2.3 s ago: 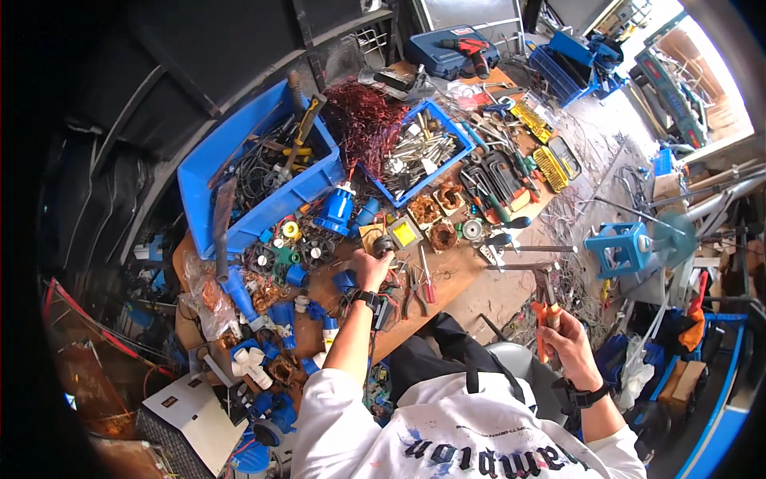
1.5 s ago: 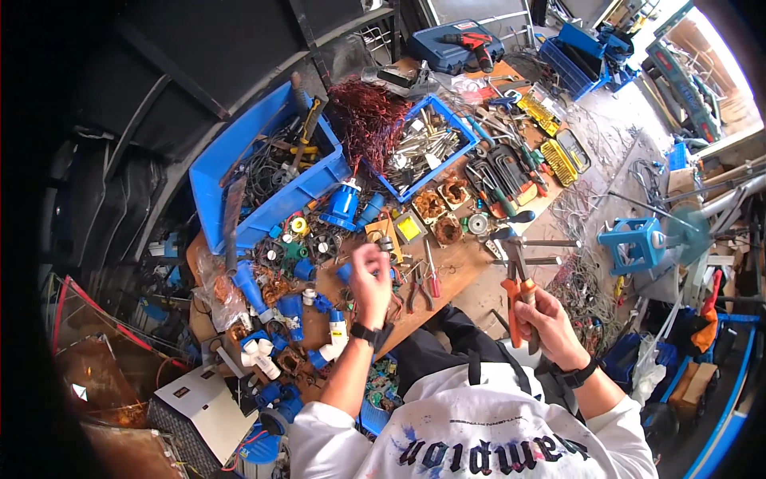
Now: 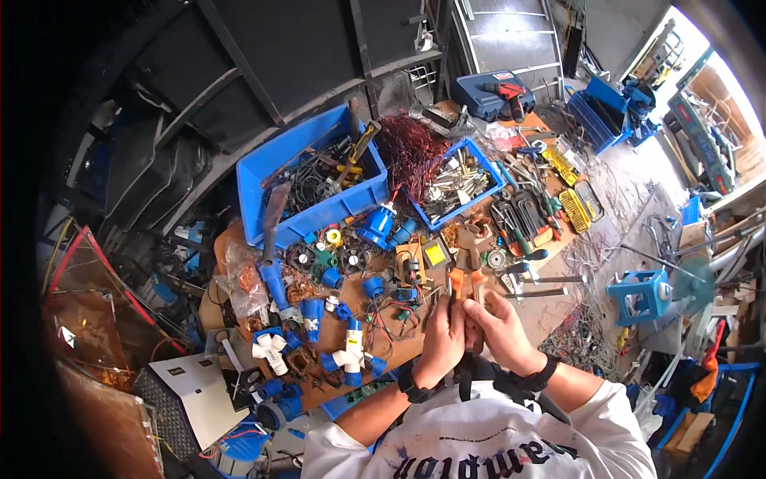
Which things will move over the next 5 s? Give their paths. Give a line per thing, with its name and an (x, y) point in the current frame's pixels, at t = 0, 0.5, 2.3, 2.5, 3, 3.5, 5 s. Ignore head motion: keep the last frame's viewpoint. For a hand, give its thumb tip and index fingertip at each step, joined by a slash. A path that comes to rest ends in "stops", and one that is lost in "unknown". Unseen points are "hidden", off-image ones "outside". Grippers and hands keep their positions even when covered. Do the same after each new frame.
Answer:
orange-handled cutters: (467, 281) (465, 283) (532, 296) (525, 295) (485, 304) (483, 322) (497, 307)
yellow board with coils and red wires: (409, 263) (409, 263) (408, 264) (408, 263) (427, 249) (434, 253) (413, 262)
left hand: (461, 302)/(465, 307) (465, 305)/(462, 299) (419, 283)/(399, 277) (412, 278)/(398, 274) (426, 277)/(411, 262) (426, 288)/(409, 272) (402, 302)/(377, 271)
right hand: (470, 297)/(471, 312) (473, 300)/(464, 306) (537, 336)/(521, 310) (529, 341)/(519, 311) (501, 343)/(488, 322) (505, 361)/(496, 345) (515, 343)/(502, 328)

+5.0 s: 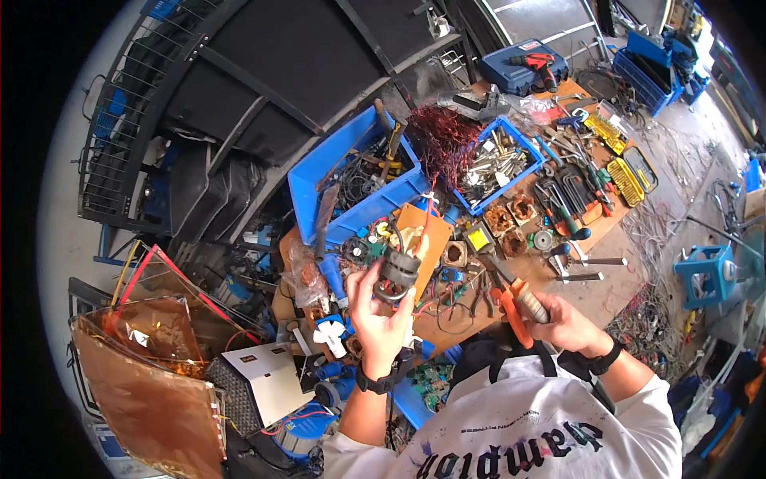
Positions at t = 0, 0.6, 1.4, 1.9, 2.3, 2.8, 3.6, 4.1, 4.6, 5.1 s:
orange-handled cutters: (511, 295) (501, 311) (504, 324) (496, 338) (486, 338) (498, 329) (492, 324) (483, 325) (486, 315) (486, 308)
yellow board with coils and red wires: (414, 255) (405, 264) (412, 284) (415, 287) (416, 283) (383, 260) (384, 271) (406, 271) (415, 262) (415, 258)
left hand: (410, 291)/(384, 264) (403, 305)/(367, 278) (400, 311)/(383, 311) (404, 314)/(393, 314) (402, 316)/(401, 316) (389, 299)/(354, 270) (350, 281)/(391, 256) (368, 278)/(394, 263) (381, 267)/(405, 254) (382, 265)/(405, 251)
right hand: (529, 333)/(515, 317) (523, 352)/(499, 331) (533, 365)/(522, 353) (526, 374)/(514, 359) (514, 379)/(503, 362) (524, 374)/(505, 358) (517, 364)/(509, 352) (509, 366)/(502, 338) (514, 360)/(507, 329) (511, 353)/(508, 318)

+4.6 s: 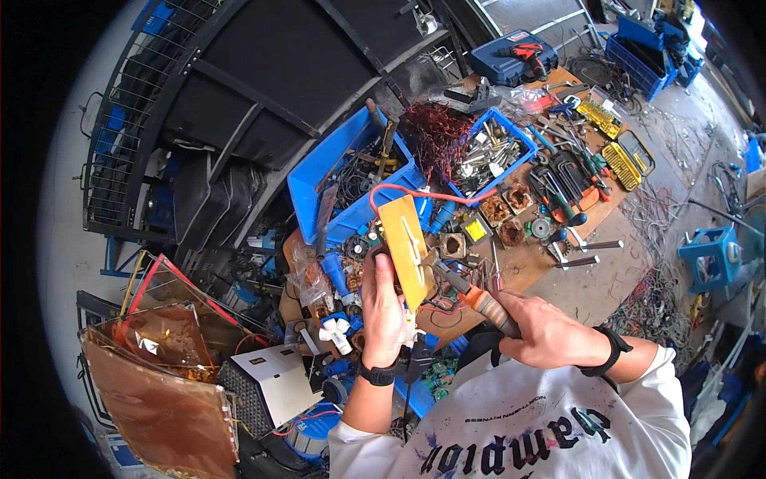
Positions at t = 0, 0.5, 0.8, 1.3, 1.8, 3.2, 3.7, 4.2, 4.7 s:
orange-handled cutters: (476, 299) (476, 293) (474, 293) (470, 295) (460, 296) (436, 300) (421, 311) (461, 269) (463, 295)
yellow board with coils and red wires: (406, 251) (405, 248) (401, 248) (397, 252) (386, 254) (357, 251) (366, 245) (367, 249) (383, 255)
left hand: (372, 258)/(396, 244) (374, 256)/(396, 242) (368, 255)/(392, 240) (370, 258)/(386, 247) (353, 265)/(373, 245) (334, 265)/(355, 246) (347, 261)/(367, 247) (341, 262)/(360, 244) (353, 264)/(372, 246)
right hand: (506, 344)/(498, 313) (503, 336)/(499, 302) (491, 330)/(486, 293) (480, 326)/(477, 298) (464, 331)/(453, 303) (476, 336)/(443, 328) (459, 341)/(441, 334) (482, 318)/(472, 305) (477, 326)/(474, 316)

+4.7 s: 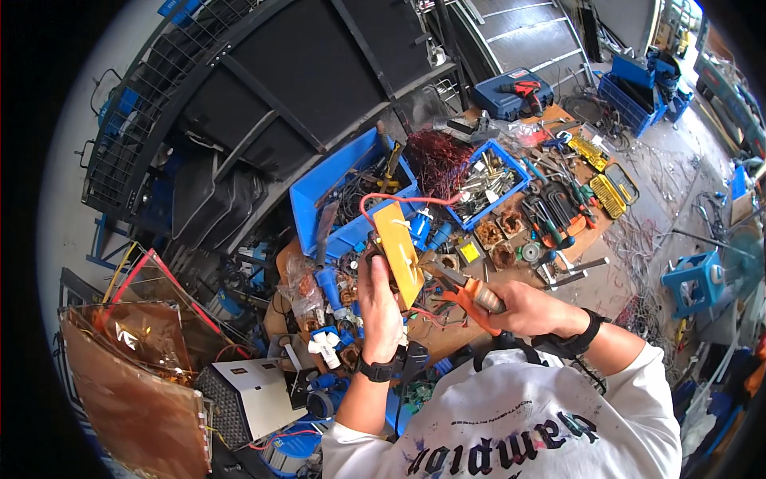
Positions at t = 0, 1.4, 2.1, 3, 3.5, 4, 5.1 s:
orange-handled cutters: (469, 295) (476, 296) (475, 291) (480, 287) (493, 290) (509, 290) (502, 301)
yellow board with coils and red wires: (399, 254) (411, 259) (411, 257) (420, 255) (430, 265) (442, 272) (433, 282)
left hand: (370, 259)/(388, 247) (394, 258)/(403, 258) (394, 255)/(404, 254) (400, 252)/(409, 249) (406, 263)/(418, 260) (417, 273)/(429, 266) (410, 287)/(423, 274)
right hand: (483, 323)/(479, 315) (507, 318)/(496, 301) (502, 311)/(498, 302) (505, 316)/(509, 309) (530, 314)/(522, 309) (545, 309)/(539, 306) (531, 319)/(522, 302)

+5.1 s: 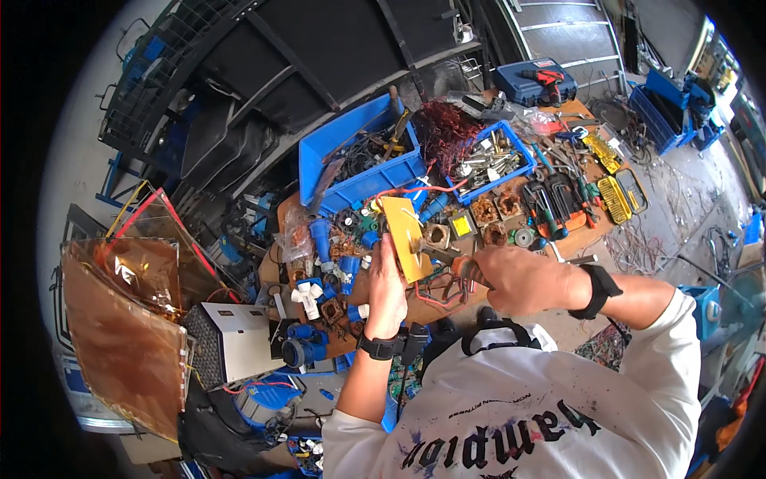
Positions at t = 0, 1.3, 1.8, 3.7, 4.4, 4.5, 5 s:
orange-handled cutters: (467, 268) (483, 268) (479, 271) (476, 261) stops
left hand: (381, 240)/(399, 230) (389, 232)/(405, 230) (388, 242)/(410, 239) (398, 233)/(398, 226) (381, 231)/(395, 225) stops
right hand: (494, 292)/(489, 275) (509, 293)/(495, 290) (509, 293)/(509, 290) (509, 286)/(491, 252) (502, 286)/(490, 256) (505, 288)/(492, 256) (501, 290)/(477, 255)

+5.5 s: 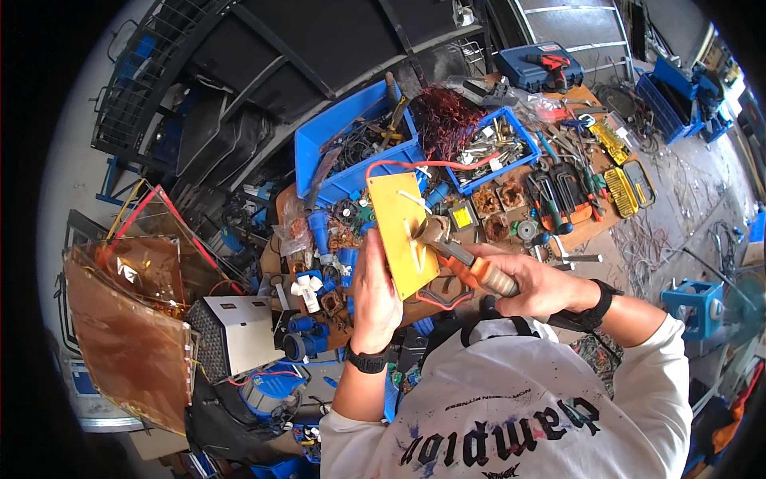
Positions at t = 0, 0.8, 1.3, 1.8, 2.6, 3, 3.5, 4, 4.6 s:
orange-handled cutters: (476, 268) (484, 272) (485, 272) (487, 283) (489, 297) (492, 288) (489, 299) (486, 298) (480, 296)
yellow board with coils and red wires: (403, 236) (406, 234) (406, 231) (393, 229) (383, 230) (393, 242) (407, 248) stops
left hand: (364, 236)/(393, 220) (366, 233)/(395, 219) (375, 228)/(391, 219) (357, 230)/(383, 216) (346, 235)/(372, 217) (350, 243)/(378, 218) (370, 240)/(396, 232) (382, 244)/(399, 236) (383, 245)/(398, 234)
right hand: (500, 310)/(460, 282) (500, 306)/(462, 287) (507, 307)/(480, 284) (511, 316)/(484, 298) (511, 330)/(482, 302) (517, 323)/(489, 296) (513, 327)/(498, 316) (511, 331)/(505, 323) (509, 328)/(518, 319)

